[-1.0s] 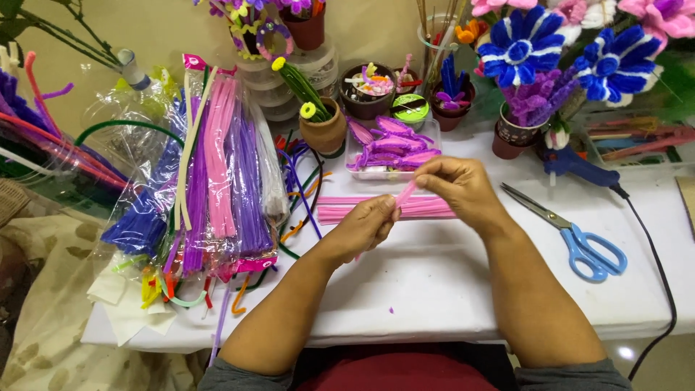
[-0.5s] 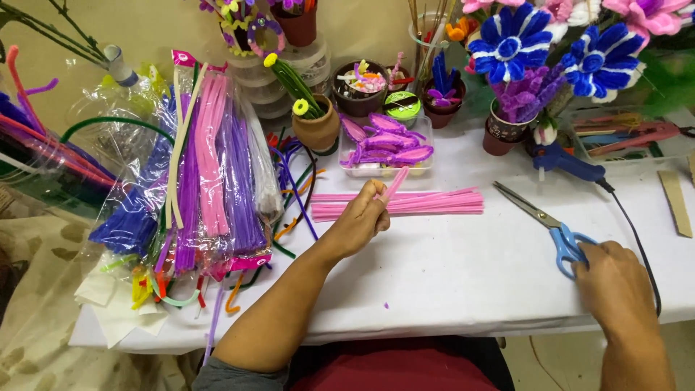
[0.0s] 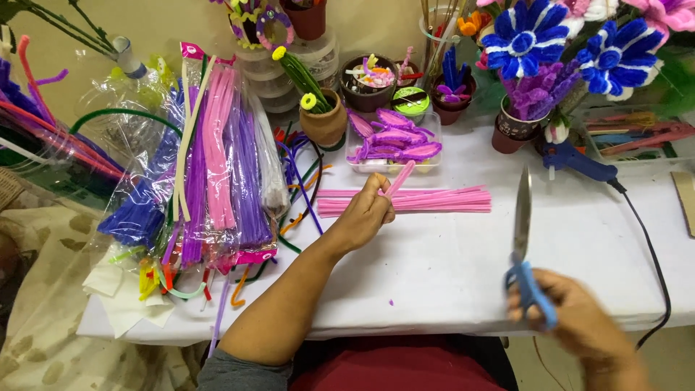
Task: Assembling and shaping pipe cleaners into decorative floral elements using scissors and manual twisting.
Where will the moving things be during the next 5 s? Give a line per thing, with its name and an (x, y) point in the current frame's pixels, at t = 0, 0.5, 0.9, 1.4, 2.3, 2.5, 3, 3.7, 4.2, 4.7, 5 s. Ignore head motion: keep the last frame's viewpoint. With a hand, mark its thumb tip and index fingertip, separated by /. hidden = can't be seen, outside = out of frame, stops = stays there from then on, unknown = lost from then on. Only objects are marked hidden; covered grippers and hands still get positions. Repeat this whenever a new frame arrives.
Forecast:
blue-handled scissors: (520, 263) (430, 272) (438, 269) (452, 246) (473, 246) (519, 228) (549, 222) stops
folded pink pipe cleaner: (383, 199) (382, 198) (394, 202) (410, 222) (413, 229) (411, 238) (409, 247) stops
long pink pipe cleaner: hidden hidden hidden hidden hidden hidden hidden hidden (436, 177) (396, 163) (370, 174)
left hand: (383, 201)/(386, 199) (391, 198)/(389, 200) (402, 203)/(399, 205) (418, 223)/(431, 227) (421, 234)/(429, 240) (420, 247)/(414, 243) (381, 203)/(380, 202) (378, 207)/(378, 205) (386, 200)/(382, 172) (400, 186)/(401, 173) (386, 176)/(387, 166)
right hand: (525, 312)/(508, 286) (474, 310)/(428, 315) (485, 301)/(433, 308) (505, 284)/(446, 290) (510, 282)/(469, 279) (519, 271)/(521, 254) (558, 263)/(566, 250) (431, 201)/(428, 197) (448, 177)/(448, 179) (439, 183)/(436, 183) (416, 198)/(416, 189)

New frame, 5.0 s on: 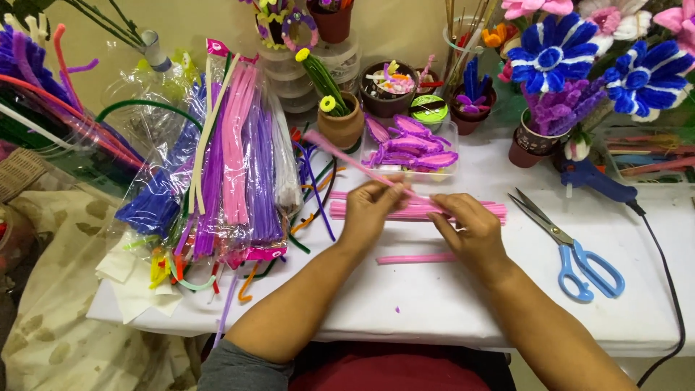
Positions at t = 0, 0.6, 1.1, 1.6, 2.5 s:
long pink pipe cleaner: (386, 181) (356, 163) (386, 196) (397, 221) (395, 162)
left hand: (402, 184)/(403, 174) (360, 159)/(358, 147) (391, 193)/(389, 198) (407, 218)/(408, 221) (387, 184)/(425, 198)
right hand: (431, 208)/(431, 199) (449, 206)/(444, 204) (464, 198)/(465, 185) (480, 192)/(483, 174) (414, 243)/(411, 234)

